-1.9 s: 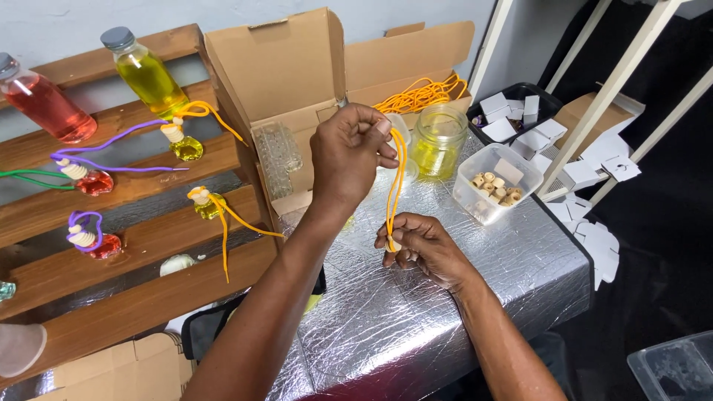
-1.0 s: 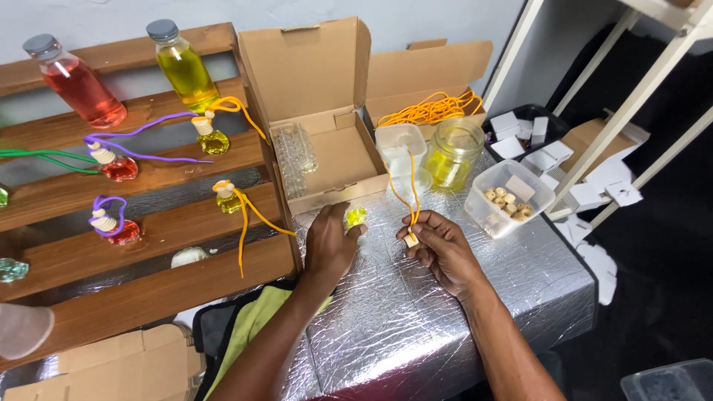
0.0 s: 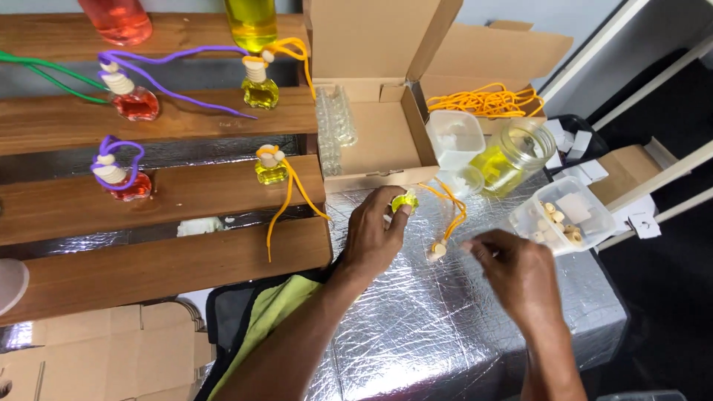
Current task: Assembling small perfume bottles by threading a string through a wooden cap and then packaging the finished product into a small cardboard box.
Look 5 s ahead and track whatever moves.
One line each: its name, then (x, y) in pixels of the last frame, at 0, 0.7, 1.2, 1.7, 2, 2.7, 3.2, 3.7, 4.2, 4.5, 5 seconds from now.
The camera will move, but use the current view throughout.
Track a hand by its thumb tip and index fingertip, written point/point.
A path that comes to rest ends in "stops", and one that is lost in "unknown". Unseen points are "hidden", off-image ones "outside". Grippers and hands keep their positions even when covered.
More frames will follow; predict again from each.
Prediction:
wooden cap with orange string: (437, 251) (448, 196) (429, 200) (429, 203) (430, 205) (429, 205) (423, 202) (430, 206) (432, 201) (435, 207) (431, 208)
small yellow perfume bottle: (403, 203) (413, 206) (410, 210) (416, 217) (416, 215) (414, 213) (416, 213) (419, 215) (421, 214) (423, 223) (415, 217)
left hand: (406, 206)/(404, 194) (411, 212)/(414, 200) (413, 210)/(417, 201) (411, 214)/(421, 211) (412, 212)/(412, 196) (412, 213)/(413, 203) (416, 219)/(412, 203) (414, 216)/(411, 190) (417, 214)/(413, 191) (419, 216)/(417, 194) (421, 220)/(404, 189)
right hand: (469, 249)/(472, 246) (441, 200)/(439, 191) (421, 205)/(416, 196) (431, 206)/(417, 192) (429, 208)/(419, 195) (443, 203)/(420, 182) (429, 204)/(430, 204) (431, 205)/(421, 198) (445, 193)/(425, 184) (441, 205)/(422, 194) (436, 206)/(425, 199)

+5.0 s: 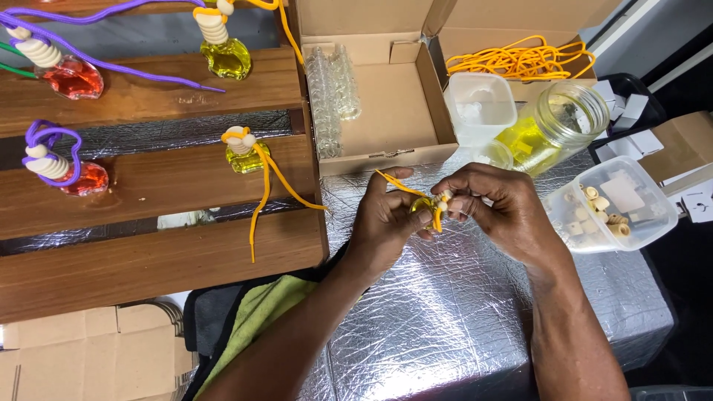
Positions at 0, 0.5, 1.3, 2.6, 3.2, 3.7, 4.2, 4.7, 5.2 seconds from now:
wooden cap with orange string: (443, 200) (443, 198) (435, 190) (430, 188) (417, 199) (456, 213) (466, 225) (454, 211) (447, 201)
small yellow perfume bottle: (424, 211) (426, 209) (423, 200) (420, 203) (413, 206) (436, 221) (441, 234) (429, 216) (433, 218)
left hand: (432, 214)/(413, 175) (428, 212)/(404, 168) (420, 210)/(394, 162) (426, 210)/(425, 203) (428, 214)/(423, 201) (443, 230)/(451, 222) (441, 235)/(452, 244) (442, 228)/(443, 225) (433, 217)/(446, 220)
right hand: (450, 199)/(437, 190) (453, 189)/(437, 176) (438, 191)/(445, 205) (430, 184)/(440, 204) (447, 227)/(435, 223) (482, 230)/(444, 192) (447, 223)/(459, 228) (440, 201)/(456, 220) (466, 191)/(459, 204)

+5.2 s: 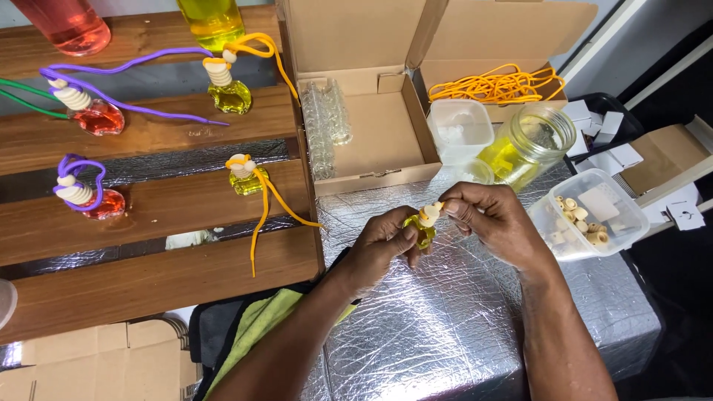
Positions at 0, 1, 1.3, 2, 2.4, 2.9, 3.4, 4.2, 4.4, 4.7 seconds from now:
wooden cap with orange string: (430, 214) (411, 203) (415, 206) (406, 204) (401, 202) (383, 197) stops
small yellow perfume bottle: (419, 231) (405, 213) (406, 214) (400, 211) (392, 210) (396, 220) stops
small foldable cardboard box: (95, 364) (95, 364) (95, 364) (95, 364) (95, 364) (95, 364) (95, 364) (65, 382) (42, 390) (176, 252)
left hand: (417, 229)/(431, 232) (414, 221)/(411, 204) (417, 222)/(413, 206) (412, 218)/(404, 203) (398, 222)/(392, 208) (375, 258)/(386, 229) (203, 361)/(144, 322) (127, 369)/(135, 362) outside outside
right hand: (446, 204)/(441, 216) (473, 195)/(482, 213) (440, 235)/(437, 245) unknown

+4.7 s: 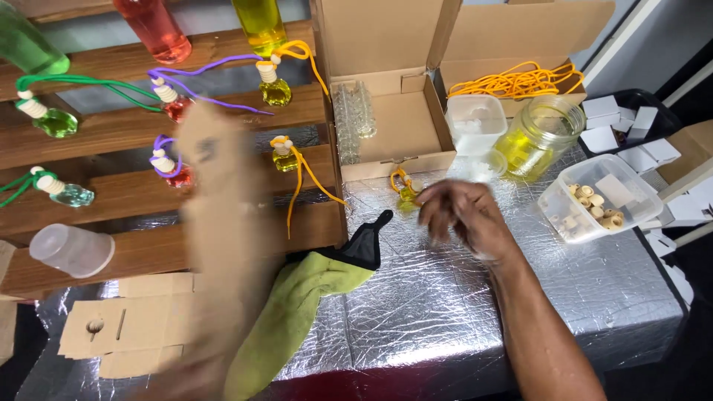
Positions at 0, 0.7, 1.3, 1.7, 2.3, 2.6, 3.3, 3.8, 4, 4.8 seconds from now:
small foldable cardboard box: (228, 228) (431, 211) (428, 216) (428, 219) (427, 241) (425, 240) (422, 242) (423, 236) (424, 234) (418, 227)
left hand: (106, 362)/(112, 367) (411, 210)/(405, 166) (404, 222)/(402, 177) (401, 217)/(400, 177) (411, 233)/(408, 197) (409, 227)/(403, 195) (400, 216)/(401, 179) (399, 215)/(400, 178) (397, 214)/(399, 178) (402, 218)/(384, 186)
right hand: (462, 196)/(420, 196) (436, 202)/(439, 166) (420, 211)/(451, 142) (490, 185)/(444, 142) (467, 190)/(449, 198) (462, 195)/(444, 179) (437, 188)/(427, 172) (458, 176)/(443, 154) (454, 172)/(440, 170) (409, 232)/(422, 155)

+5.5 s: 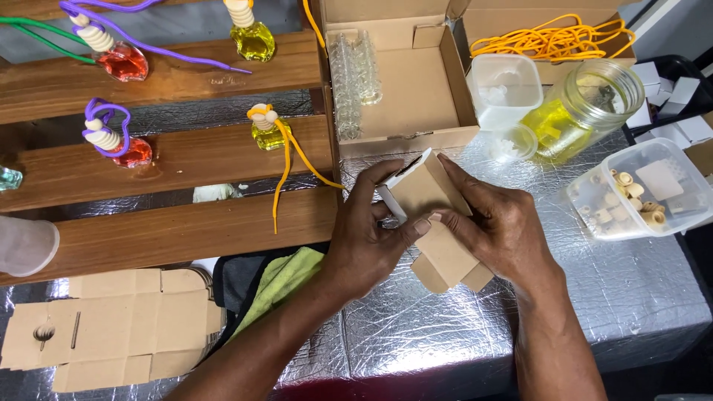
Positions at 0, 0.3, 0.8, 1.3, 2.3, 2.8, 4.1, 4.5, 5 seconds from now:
wooden cap with orange string: (410, 155) (410, 155) (410, 155) (410, 155) (410, 155) (410, 155) (426, 197) (449, 190) (470, 210)
small yellow perfume bottle: hidden hidden hidden hidden hidden hidden (415, 201) (437, 191) (458, 223)
small foldable cardboard box: (435, 218) (429, 221) (436, 241) (434, 237) (435, 264) (440, 255) (418, 311) (442, 266) (443, 252)
left hand: (428, 224)/(403, 168) (426, 222)/(401, 164) (423, 243)/(422, 184) (427, 228)/(414, 176) (405, 209)/(417, 192) (404, 214)/(413, 186) (407, 262)/(429, 241) (404, 215)/(416, 195) (402, 202)/(410, 197)
right hand: (437, 213)/(446, 161) (437, 224)/(431, 163) (441, 238)/(437, 168) (436, 224)/(438, 188) (424, 257)/(420, 185) (433, 254)/(447, 182) (430, 212)/(428, 187) (451, 209)/(445, 186) (481, 217)/(477, 197)

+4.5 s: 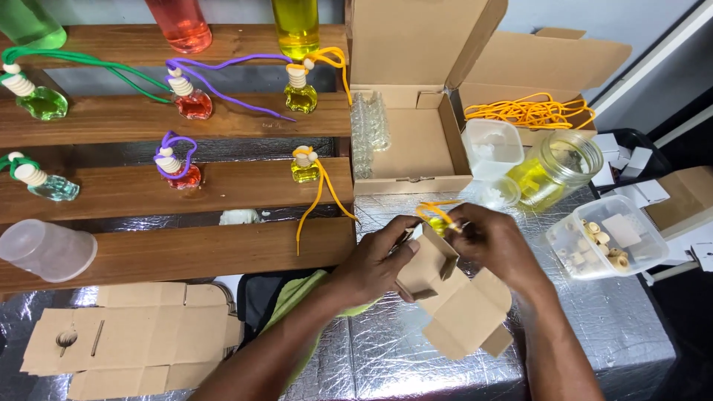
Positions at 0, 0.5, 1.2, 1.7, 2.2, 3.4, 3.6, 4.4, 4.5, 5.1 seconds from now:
wooden cap with orange string: (451, 225) (473, 240) (443, 246) (422, 264) (411, 240) (409, 233) stops
small yellow perfume bottle: (440, 226) (461, 251) (430, 254) (418, 266) (409, 251) stops
small foldable cardboard box: (446, 290) (446, 278) (453, 286) (453, 288) (432, 245) (435, 248) (433, 246) (420, 235) stops
left hand: (414, 243)/(424, 228) (413, 232)/(417, 229) (412, 232)/(420, 227) (422, 240)/(423, 227) (404, 223)/(404, 213) (402, 225)/(400, 212) stops
right hand: (452, 242)/(447, 222) (481, 247)/(477, 230) (446, 246)/(438, 232) (434, 249)/(427, 241) (427, 282)/(443, 268) (490, 250)/(481, 254) (466, 231)/(463, 238) (419, 241)/(408, 231) (425, 239)/(412, 227) (421, 256)/(410, 242)

